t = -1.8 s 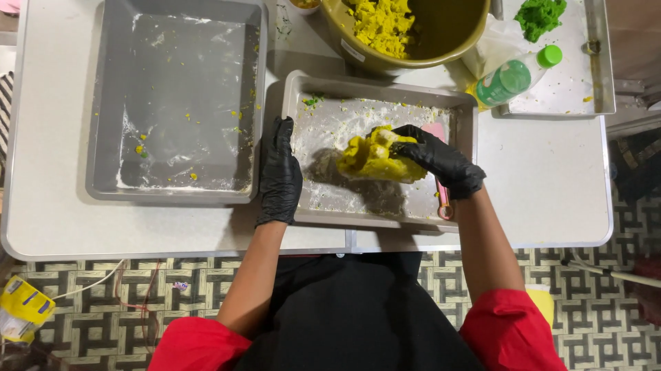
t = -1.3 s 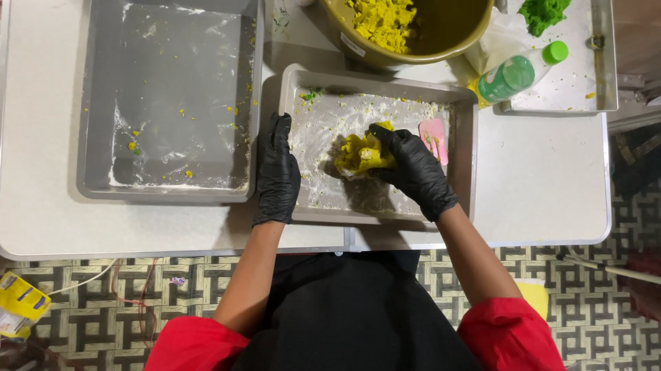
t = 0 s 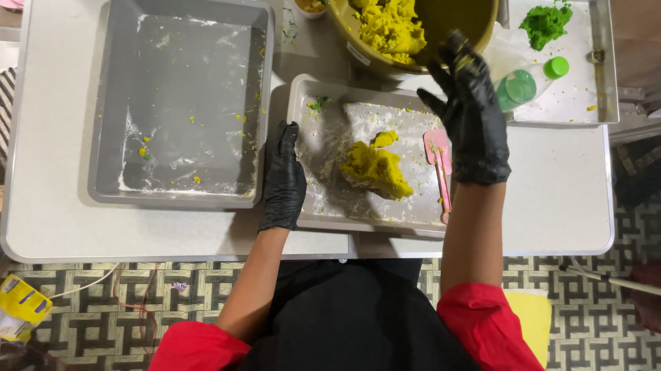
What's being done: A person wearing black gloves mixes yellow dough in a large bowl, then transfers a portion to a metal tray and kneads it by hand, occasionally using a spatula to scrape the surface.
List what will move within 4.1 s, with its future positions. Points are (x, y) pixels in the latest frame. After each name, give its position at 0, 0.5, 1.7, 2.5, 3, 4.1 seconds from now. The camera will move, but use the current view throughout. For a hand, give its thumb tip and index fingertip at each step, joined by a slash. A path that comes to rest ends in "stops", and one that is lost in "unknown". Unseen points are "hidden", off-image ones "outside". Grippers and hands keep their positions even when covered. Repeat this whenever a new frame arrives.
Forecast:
yellow dough lump: (375, 170) (375, 170) (375, 170) (374, 166) (359, 159) (370, 167)
small yellow dough piece: (385, 138) hidden (470, 44) hidden hidden hidden
right hand: (461, 70)/(452, 41) (381, 144)/(378, 138) (468, 59)/(473, 31) (396, 191)/(402, 166) (349, 185)/(349, 136) (346, 190)/(353, 144)

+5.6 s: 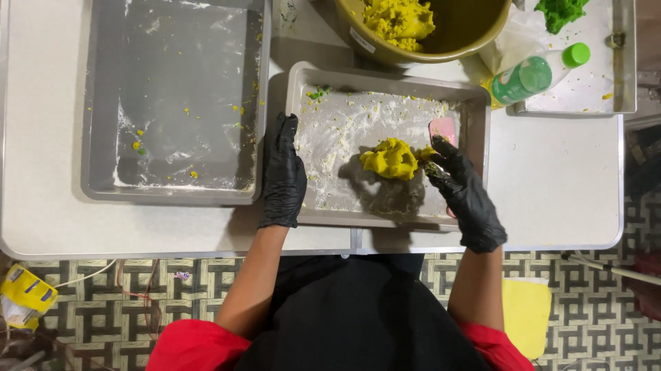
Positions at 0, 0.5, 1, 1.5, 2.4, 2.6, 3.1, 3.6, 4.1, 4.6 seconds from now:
yellow dough lump: (390, 160) (370, 161) (385, 165) (384, 162) (383, 147) (370, 169) (360, 150) (377, 155) (364, 155) (398, 138)
right hand: (426, 173)/(439, 138) (359, 171)/(363, 153) (394, 170)/(398, 130) (398, 168)/(396, 135) (388, 147)/(379, 127) (392, 151)/(390, 133) (351, 161)/(353, 130) (393, 149)/(384, 129) (351, 167)/(356, 141) (405, 124)/(408, 107)

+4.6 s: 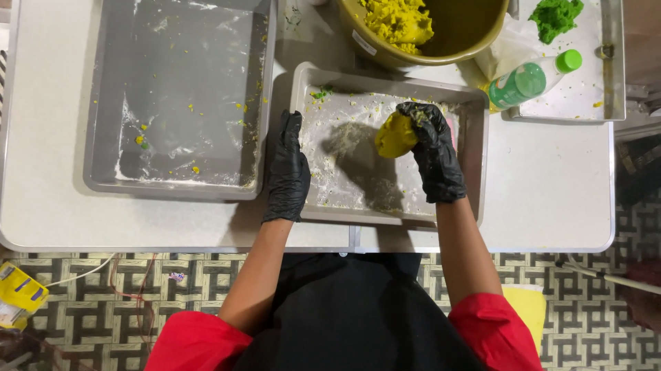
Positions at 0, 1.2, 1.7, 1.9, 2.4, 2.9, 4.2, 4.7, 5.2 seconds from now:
yellow dough lump: (397, 135) (397, 127) (391, 170) (386, 173) (380, 149) (370, 159) (366, 146) (375, 167) (360, 146)
left hand: (299, 152)/(299, 113) (296, 149)/(298, 112) (302, 142)/(289, 121) (302, 137)/(291, 117) (304, 131)/(293, 116) (303, 135)/(293, 118) (299, 138)/(288, 120) (302, 136)/(289, 116) (297, 139)/(287, 119)
right hand: (404, 123)/(407, 107) (391, 120)/(405, 102) (367, 173)/(373, 141) (372, 188)/(367, 161) (380, 149)/(381, 128) (363, 172)/(357, 135) (343, 133)/(349, 86) (362, 197)/(350, 162) (340, 121)/(343, 80)

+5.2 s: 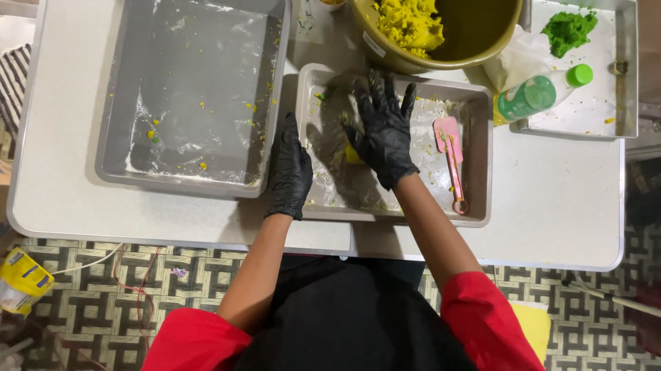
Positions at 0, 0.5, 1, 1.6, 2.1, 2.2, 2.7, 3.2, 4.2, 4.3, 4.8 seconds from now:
yellow dough lump: (366, 151) (375, 177) (369, 159) (377, 177) (389, 148) (383, 152) (373, 162) (372, 145) (380, 148) (379, 140) (394, 171)
right hand: (347, 126)/(353, 86) (369, 195)/(361, 167) (353, 138)/(357, 99) (374, 197)/(367, 156) (387, 170)/(389, 132) (384, 167)/(381, 132) (362, 172)/(358, 149) (344, 115)/(350, 79) (342, 120)/(348, 84) (338, 104)/(345, 71) (390, 184)/(389, 155)

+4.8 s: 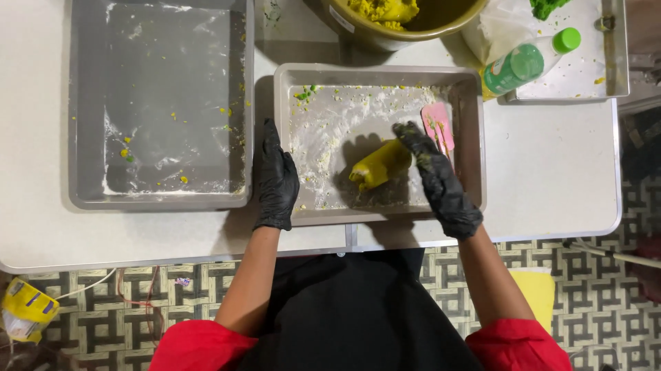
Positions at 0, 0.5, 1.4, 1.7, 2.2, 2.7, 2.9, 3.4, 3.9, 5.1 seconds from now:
yellow dough lump: (381, 164) (361, 146) (371, 153) (363, 135) (375, 161) (356, 145) (363, 154) (373, 157) (363, 144) (376, 164)
right hand: (378, 178)/(374, 148) (348, 105)/(340, 81) (355, 181)/(337, 149) (320, 106)/(318, 67) (397, 199)/(386, 161) (332, 126)/(331, 91) (353, 163)/(349, 125) (358, 200)/(336, 164) (333, 166)/(333, 130) (393, 170)/(393, 142)

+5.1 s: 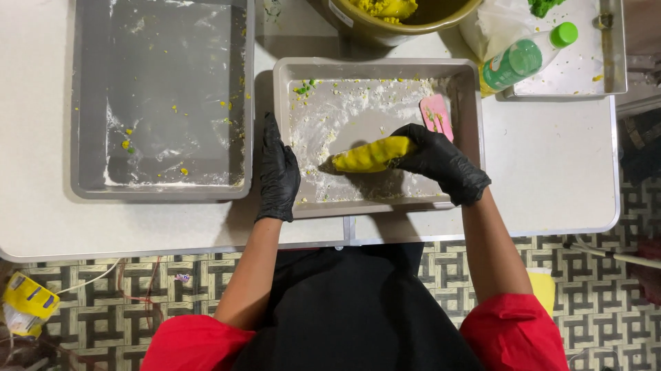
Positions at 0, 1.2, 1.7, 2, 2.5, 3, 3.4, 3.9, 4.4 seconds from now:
yellow dough lump: (373, 156) (365, 128) (364, 134) (365, 137) (365, 137) (363, 135) (365, 135) (365, 134) (364, 128)
left hand: (290, 136)/(276, 120) (293, 131)/(275, 116) (294, 136)/(270, 115) (388, 201)/(382, 163) (415, 225)/(414, 210) (292, 171)/(287, 136) (289, 174)/(286, 136) (289, 172)/(285, 135) (292, 158)/(273, 134)
right hand: (389, 163)/(390, 136) (335, 179)/(342, 129) (352, 128)/(368, 96) (458, 102)/(417, 73) (492, 122)/(452, 72) (390, 166)/(404, 114) (382, 155)/(393, 118) (382, 164)/(395, 110) (358, 165)/(369, 121)

